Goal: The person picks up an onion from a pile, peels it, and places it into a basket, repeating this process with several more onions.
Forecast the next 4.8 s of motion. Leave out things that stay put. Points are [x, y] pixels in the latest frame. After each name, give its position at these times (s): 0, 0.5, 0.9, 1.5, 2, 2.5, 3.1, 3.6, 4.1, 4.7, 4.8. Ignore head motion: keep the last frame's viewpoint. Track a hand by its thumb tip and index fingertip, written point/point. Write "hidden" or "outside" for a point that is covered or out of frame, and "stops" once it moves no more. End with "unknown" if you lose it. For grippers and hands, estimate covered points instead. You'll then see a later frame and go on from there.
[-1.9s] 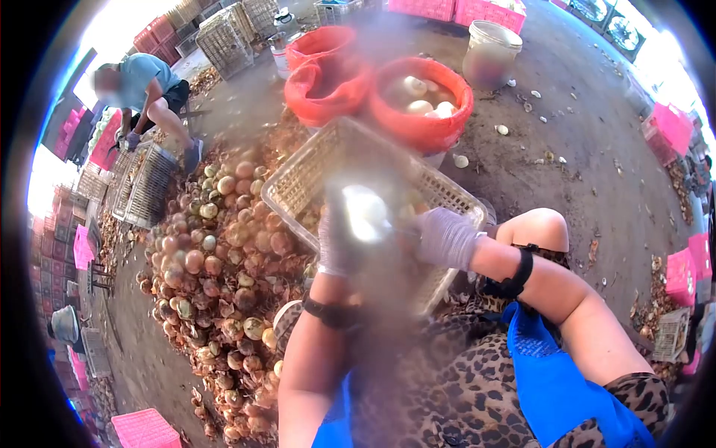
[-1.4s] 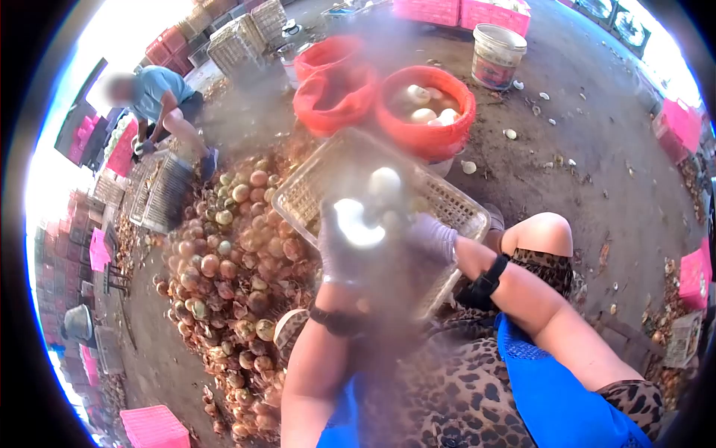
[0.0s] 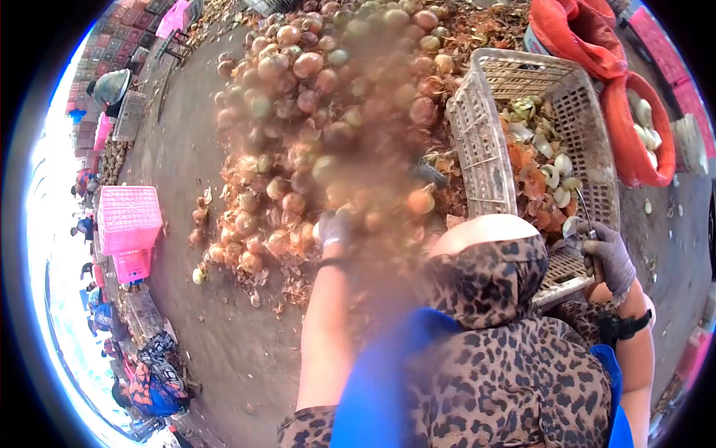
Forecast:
small peeling knife: [585, 213] [591, 196] hidden hidden hidden hidden [623, 234] hidden hidden [660, 213] [647, 216]
medium onion: hidden [366, 211] [608, 178] [604, 215] [615, 240] [651, 281] [646, 205] [611, 197] [625, 210] [653, 236] [647, 233]
left hand: [351, 212]/[342, 208] [344, 200]/[358, 195] [609, 140]/[622, 123] [619, 251]/[601, 205] [629, 267]/[613, 227] [643, 337]/[642, 267] [659, 231]/[637, 172] [624, 169]/[612, 171] [640, 191]/[622, 182] [672, 225]/[648, 221] [660, 257]/[643, 213]
right hand: [588, 247]/[578, 228] [583, 231]/[575, 222] [633, 207]/[590, 186] [610, 174]/[597, 157] [618, 185]/[602, 167] [625, 224]/[618, 218] [623, 255]/[615, 245] [610, 230]/[607, 220] [575, 221]/[572, 218] [658, 217]/[654, 202] [648, 218]/[646, 206]

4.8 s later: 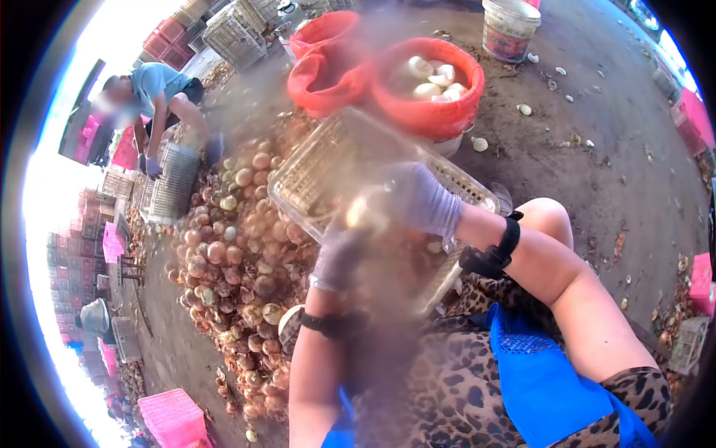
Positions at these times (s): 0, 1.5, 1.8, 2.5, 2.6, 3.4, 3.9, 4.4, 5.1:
small peeling knife: [378, 193] [362, 220] [379, 220] [346, 224] [349, 218] [397, 165] [426, 134] [341, 216] [333, 181]
medium onion: [365, 215] [366, 212] [370, 216] [309, 198] [312, 193] [358, 192] [347, 205] [329, 197] [332, 211]
left hand: [377, 220]/[374, 194] [373, 222]/[375, 202] [381, 229]/[366, 202] [320, 223]/[335, 197] [323, 219]/[335, 194] [347, 211]/[375, 178] [314, 206]/[361, 193] [314, 199]/[350, 184] [313, 218]/[342, 189]
right hand: [376, 195]/[370, 188] [394, 227]/[389, 214] [404, 226]/[398, 214] [360, 240]/[361, 211] [364, 234]/[369, 205] [378, 188]/[374, 182] [389, 189]/[385, 186] [362, 222]/[343, 189] [373, 181]/[363, 173]

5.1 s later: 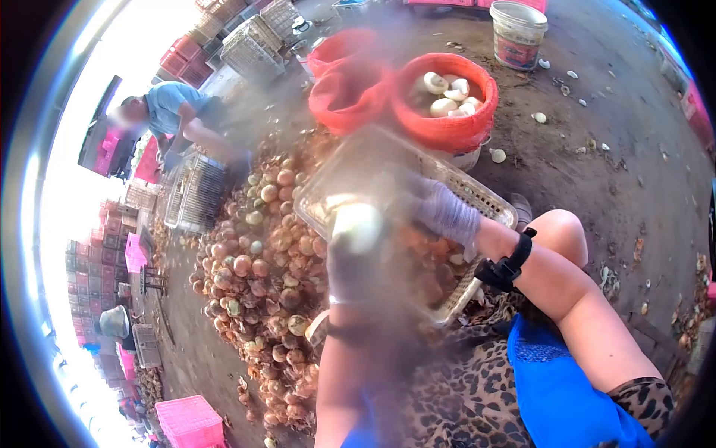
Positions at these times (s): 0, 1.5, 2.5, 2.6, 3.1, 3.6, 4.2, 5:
small peeling knife: [358, 199] [405, 224] [427, 237] [436, 233] [439, 227] [442, 224] [421, 257] [359, 267]
medium onion: [358, 227] [366, 227] [377, 224] [374, 222] [387, 234] [416, 94] stops
large golden onion: hidden hidden hidden hidden hidden hidden [319, 364] [287, 311]
left hand: [340, 234]/[367, 207] [404, 239]/[368, 202] [429, 225]/[389, 184] [439, 225]/[389, 182] [465, 255]/[426, 198] [336, 138]/[354, 126] [306, 361]/[305, 364] [270, 309]/[284, 296]
right hand: [395, 199]/[385, 191] [418, 248]/[397, 212] [452, 244]/[435, 222] [455, 231]/[440, 218] [467, 187]/[464, 171] [460, 241]/[462, 238] [433, 261]/[428, 256] [363, 287]/[352, 261]

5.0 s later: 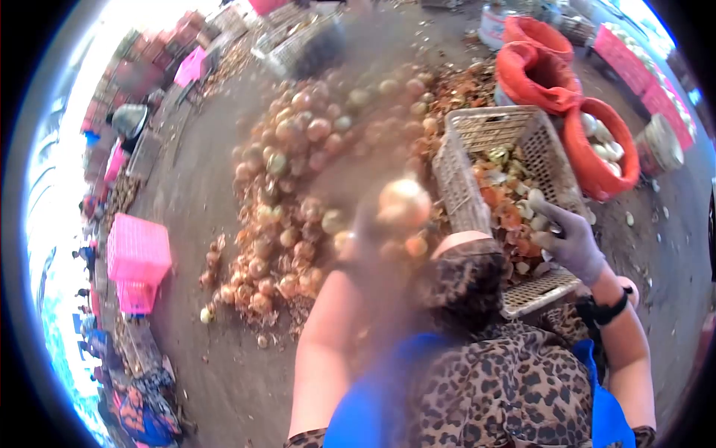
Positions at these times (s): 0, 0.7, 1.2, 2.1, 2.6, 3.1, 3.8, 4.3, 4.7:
small peeling knife: [545, 222] [596, 201] [572, 216] [587, 211] [595, 208] [607, 193] [587, 199] [572, 204] [569, 213]
large golden onion: [404, 205] [599, 186] [570, 178] [559, 195] [583, 212] [587, 204] [583, 194] [592, 197] [596, 205]
left hand: [389, 189]/[409, 187] [608, 185]/[598, 184] [571, 166]/[566, 154] [573, 210]/[566, 193] [590, 194]/[596, 201] [600, 207]/[583, 194] [574, 155]/[580, 167] [597, 192]/[593, 193] [601, 202]/[596, 200]
right hand: [539, 241]/[535, 210] [592, 208]/[591, 205] [575, 233]/[572, 229] [542, 240]/[539, 237] [592, 215]/[592, 199] [596, 200]/[595, 202] [582, 210]/[577, 195] [579, 224]/[585, 192] [575, 228]/[583, 197]

